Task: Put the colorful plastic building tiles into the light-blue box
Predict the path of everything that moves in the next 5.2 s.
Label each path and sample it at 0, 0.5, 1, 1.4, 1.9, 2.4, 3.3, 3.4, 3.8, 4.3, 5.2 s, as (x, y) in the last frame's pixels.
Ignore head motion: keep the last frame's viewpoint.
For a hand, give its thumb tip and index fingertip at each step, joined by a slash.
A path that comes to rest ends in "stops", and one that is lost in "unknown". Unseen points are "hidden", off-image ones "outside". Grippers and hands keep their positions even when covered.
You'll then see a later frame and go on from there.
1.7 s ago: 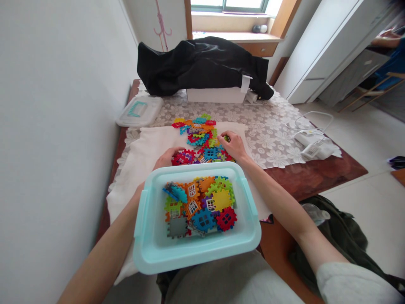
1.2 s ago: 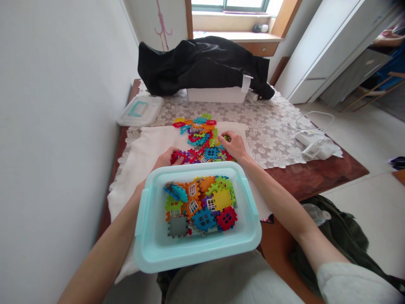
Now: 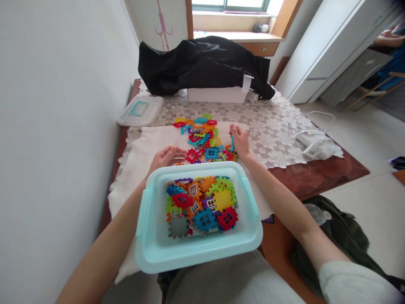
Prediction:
green, blue and red tile bunch: hidden hidden hidden (224, 145) (224, 139) (226, 138) (223, 149) (222, 158) (202, 211) stops
yellow, purple and blue tile bunch: hidden hidden (193, 161) (186, 156) (183, 155) (181, 153) (177, 151) (177, 150) (172, 146) (174, 176) (181, 196)
left hand: (178, 148)/(183, 154) (192, 168)/(197, 152) (191, 171)/(197, 152) (189, 162)/(189, 147) (187, 160)/(186, 151) (181, 156)/(179, 151) (181, 153)/(177, 149) (181, 151)/(176, 148) (176, 147)/(170, 143) (169, 180)/(174, 171) (183, 172)/(187, 157)
right hand: (232, 123)/(231, 136) (210, 141)/(211, 137) (220, 153)/(225, 140) (216, 153)/(215, 141) (217, 142)/(218, 139) (220, 136)/(220, 135) (227, 144)/(221, 143) (227, 155)/(220, 152) (228, 184)/(205, 174) (214, 137)/(211, 143) (213, 160)/(216, 142)

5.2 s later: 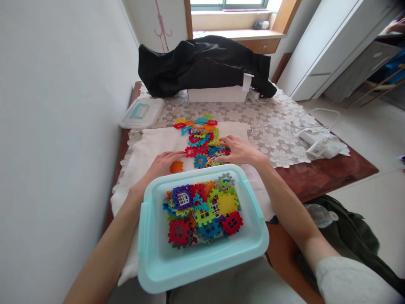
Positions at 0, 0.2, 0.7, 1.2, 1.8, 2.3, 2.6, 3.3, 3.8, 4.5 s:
gray, orange and red tile bunch: (177, 167) (175, 164) (176, 167) (174, 165) (173, 163) (173, 164) (172, 165) (183, 161) stops
red, blue and gray tile bunch: (225, 150) (225, 150) (226, 149) (225, 150) (228, 151) (228, 148) (228, 146) (221, 145) (220, 146) (218, 146)
left hand: (183, 173)/(187, 158) (184, 167)/(185, 159) (182, 178)/(187, 170) unknown
right hand: (213, 160)/(216, 142) (216, 160)/(219, 147) (216, 157)/(219, 148) (217, 157)/(218, 148) (221, 161)/(219, 148) (222, 154)/(226, 150) (222, 152)/(224, 146) (213, 149)/(208, 141) stops

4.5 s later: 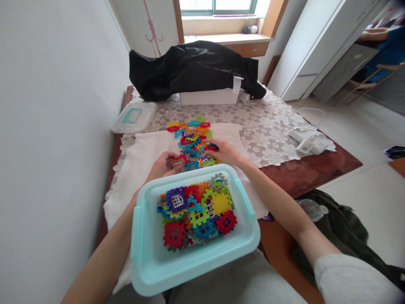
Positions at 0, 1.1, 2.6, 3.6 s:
gray, orange and red tile bunch: (177, 162) (177, 165) (154, 177) (164, 198)
red, blue and gray tile bunch: (211, 148) (214, 146) (225, 166) (207, 202)
left hand: (183, 166)/(178, 160) (181, 166)/(182, 158) (154, 181)/(163, 168) (187, 179)/(189, 157)
right hand: (205, 152)/(200, 143) (210, 148)/(207, 145) (227, 163)/(213, 156) (221, 170)/(218, 159)

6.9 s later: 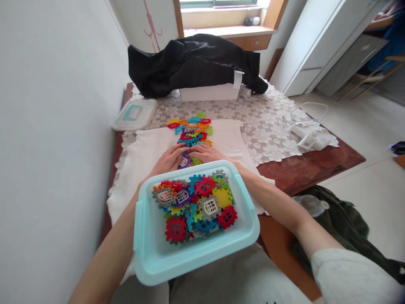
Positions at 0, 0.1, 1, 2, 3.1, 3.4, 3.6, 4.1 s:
orange, purple, green and blue tile stack: (184, 160) (184, 160) (184, 162) (183, 160) (175, 160) (178, 161) (179, 161) (182, 161)
left hand: (183, 157)/(189, 150) (183, 157)/(189, 150) (184, 161)/(190, 149) (188, 163)/(188, 148) (183, 159)/(183, 153) (182, 160)/(184, 154) (186, 164)/(186, 155) (189, 168)/(188, 157)

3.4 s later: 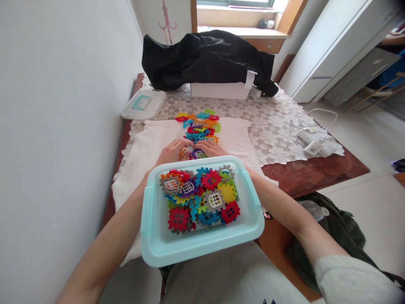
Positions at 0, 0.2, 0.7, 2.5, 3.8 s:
orange, purple, green and blue tile stack: (184, 153) (185, 153) (187, 154) (184, 154) (168, 140)
left hand: (188, 153)/(191, 147) (192, 156)/(192, 148) (194, 161)/(194, 150) (191, 154)/(188, 155) (157, 141)/(158, 130)

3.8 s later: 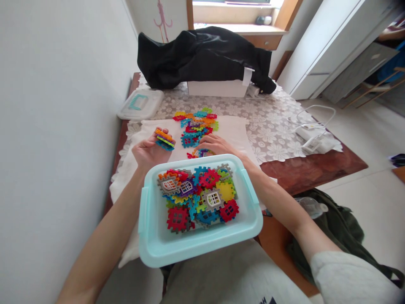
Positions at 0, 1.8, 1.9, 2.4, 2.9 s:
orange, purple, green and blue tile stack: (165, 139) (155, 165) (157, 167) (167, 176) (189, 217)
left hand: (154, 141)/(155, 130) (152, 173)/(157, 160) (152, 174)/(157, 161) (159, 185)/(166, 169) (167, 175)/(189, 162)

